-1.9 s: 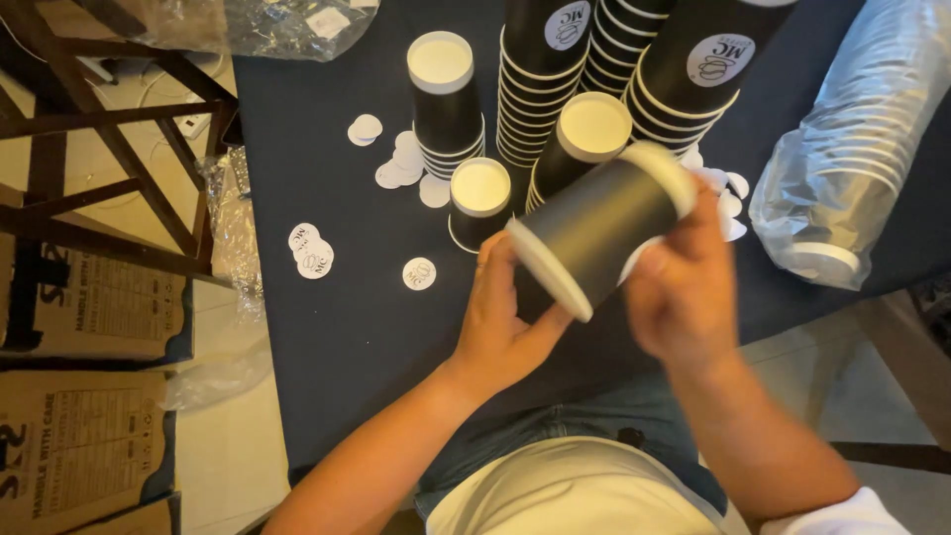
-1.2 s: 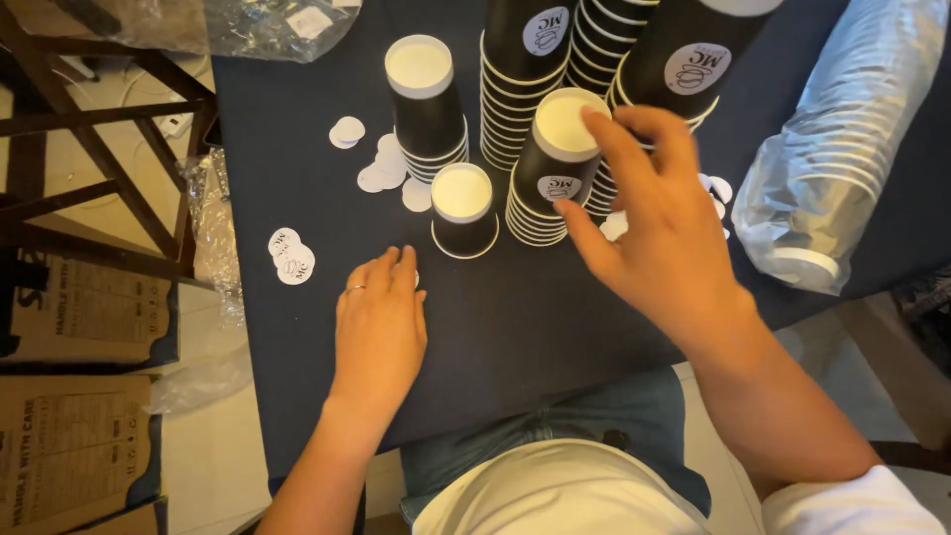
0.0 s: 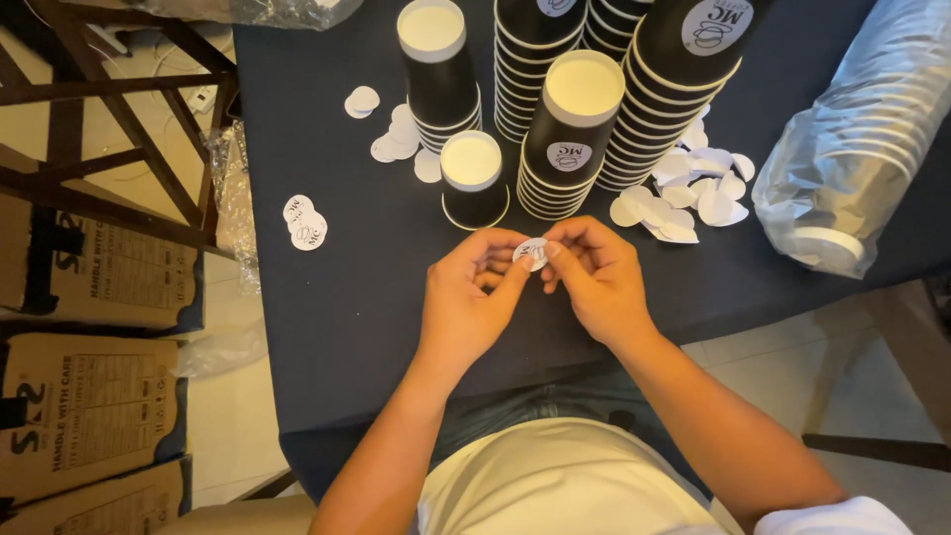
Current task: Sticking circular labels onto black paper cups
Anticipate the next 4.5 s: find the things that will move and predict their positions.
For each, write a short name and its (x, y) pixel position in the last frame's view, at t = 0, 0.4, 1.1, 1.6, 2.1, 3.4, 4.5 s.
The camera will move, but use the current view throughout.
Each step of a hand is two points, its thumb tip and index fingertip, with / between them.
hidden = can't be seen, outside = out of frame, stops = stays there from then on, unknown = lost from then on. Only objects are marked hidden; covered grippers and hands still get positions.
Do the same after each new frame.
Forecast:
left hand: (531, 260)/(528, 244) (518, 259)/(523, 252) (531, 267)/(533, 261) stops
right hand: (550, 245)/(546, 240) (543, 250)/(559, 234) (543, 268)/(565, 244) (544, 270)/(568, 243) (545, 272)/(569, 245) (545, 274)/(567, 248) (548, 278)/(573, 252)

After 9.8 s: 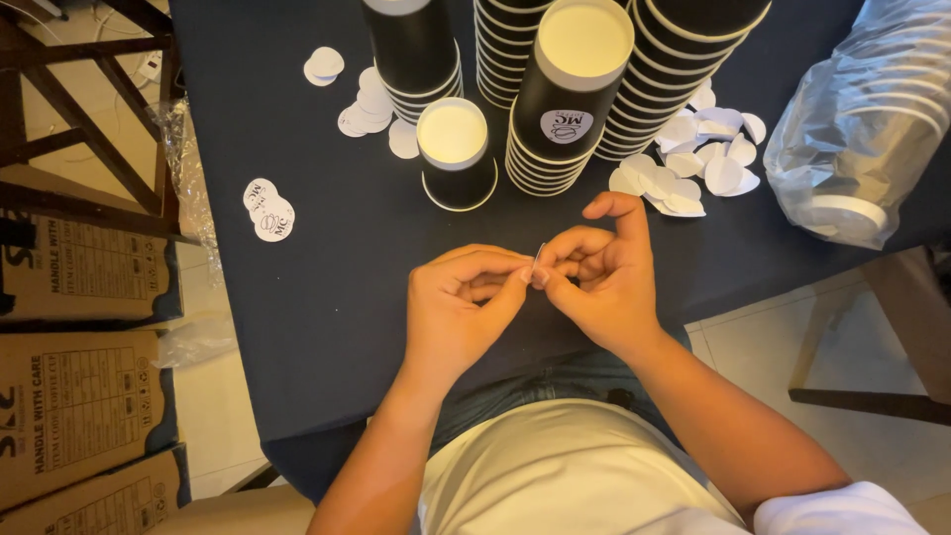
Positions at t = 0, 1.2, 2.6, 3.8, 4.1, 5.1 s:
left hand: (527, 273)/(535, 264) (529, 278)/(529, 269) (514, 271)/(516, 273) (530, 264)/(523, 247) (532, 266)/(528, 253) (531, 268)/(529, 254)
right hand: (539, 275)/(587, 213) (536, 278)/(575, 217) (558, 264)/(577, 219) (545, 260)/(585, 215) (546, 257)/(588, 212) (539, 266)/(594, 216)

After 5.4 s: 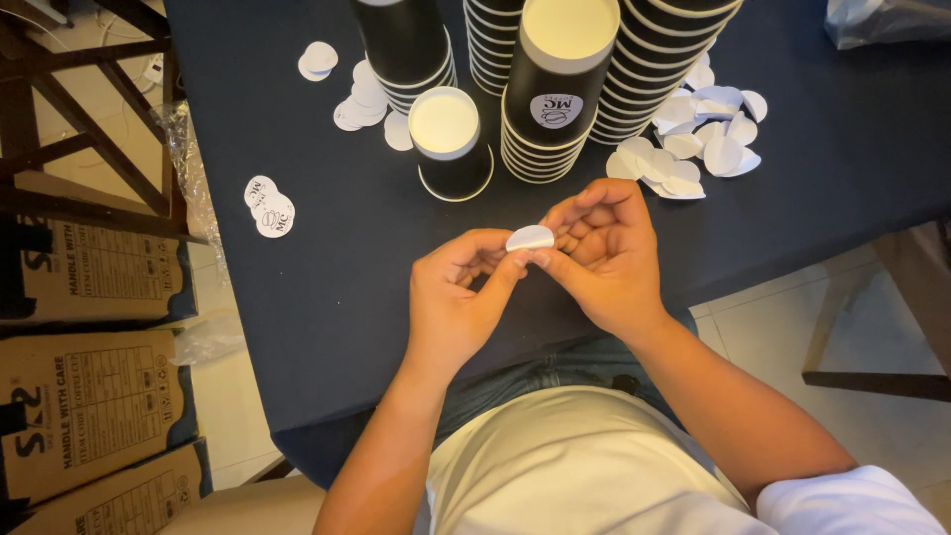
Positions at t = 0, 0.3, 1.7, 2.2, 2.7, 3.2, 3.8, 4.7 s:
black paper cup: (450, 144) (450, 144) (450, 144) (450, 144) (447, 155) (473, 168) (493, 187) (506, 183)
round white MC label: (529, 238) (528, 238) (536, 247) (553, 221) (543, 208) (661, 160) (530, 234) (521, 206)
left hand: (525, 253)/(524, 241) (526, 253)/(520, 240) (519, 246)/(533, 237) (512, 172)/(483, 127) (446, 178)/(394, 116) (416, 175)/(432, 153) (487, 215)/(499, 149) (507, 214)/(503, 153)
right hand: (535, 253)/(583, 201) (539, 247)/(581, 202) (568, 218)/(543, 215) (556, 215)/(550, 186) (553, 203)/(550, 196) (672, 165)/(656, 165) (545, 226)/(557, 229) (528, 203)/(534, 199)

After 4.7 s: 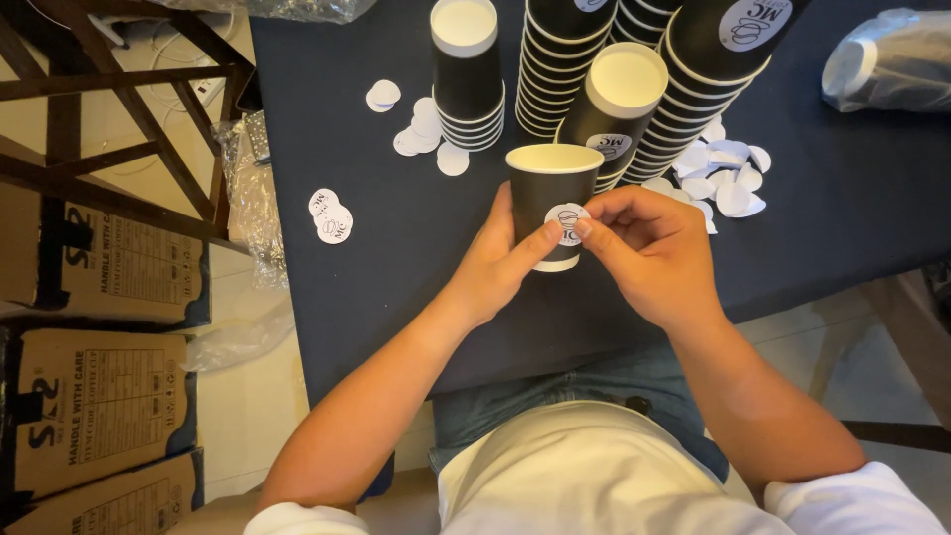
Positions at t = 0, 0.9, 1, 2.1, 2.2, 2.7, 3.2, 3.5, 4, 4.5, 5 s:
black paper cup: (553, 205) (555, 205) (554, 206) (706, 29) (684, 22) (607, 108) (629, 82) stops
white label backing paper: hidden (648, 193) (678, 184) hidden hidden hidden hidden hidden hidden hidden hidden
short stack of plain black cups: (468, 74) (468, 74) (468, 74) (468, 74) (468, 74) (479, 75) (519, 136) (553, 140) (549, 142) (545, 116) (505, 140)
left hand: (555, 230)/(549, 180) (552, 219)/(554, 175) (549, 218)/(553, 173) (535, 186)/(477, 119) (518, 155)/(441, 89) (501, 132)/(441, 67) (545, 211)/(480, 116) (576, 217)/(505, 108) (575, 200)/(502, 108) (564, 184)/(497, 113) (549, 203)/(468, 111)
right hand: (575, 221)/(580, 218) (669, 189)/(663, 182) (702, 186)/(690, 174) (679, 81)/outside (659, 78)/outside (585, 137)/(576, 53) (527, 171)/(491, 39) (550, 170)/(531, 63) (523, 166)/(557, 69) (522, 118)/outside (494, 202)/(486, 16)

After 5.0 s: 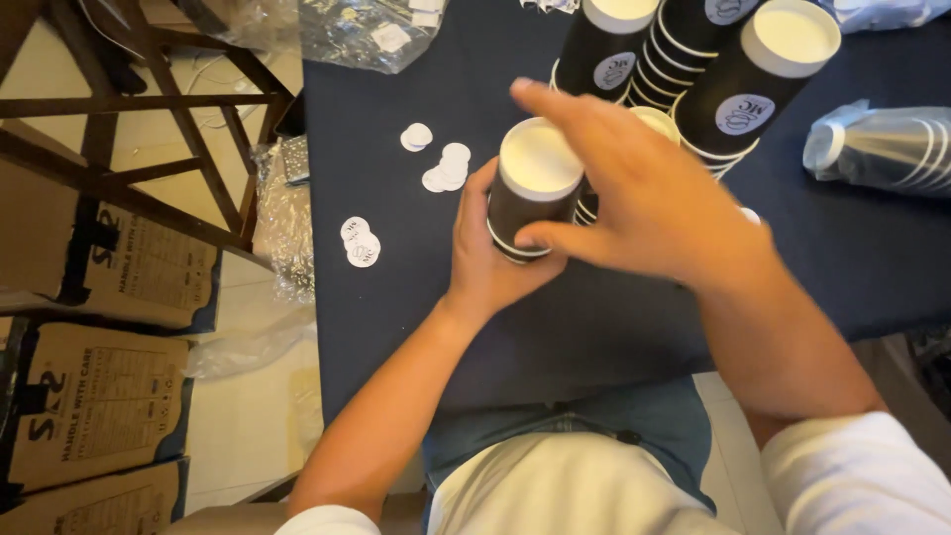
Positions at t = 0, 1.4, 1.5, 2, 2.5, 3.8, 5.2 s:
short stack of plain black cups: (533, 190) (615, 291) (615, 289) (624, 306) (612, 312) (611, 289) (653, 281)
left hand: (564, 245)/(501, 162) (595, 342)/(569, 275) (593, 345)/(571, 277) (594, 378)/(589, 297) (601, 380)/(586, 303) (606, 349)/(516, 272) (530, 323)/(563, 324)
right hand: (521, 241)/(529, 97) (567, 322)/(595, 246) (569, 322)/(595, 247) (597, 354)/(596, 264) (590, 386)/(590, 263) (553, 330)/(595, 256) (585, 334)/(616, 254)

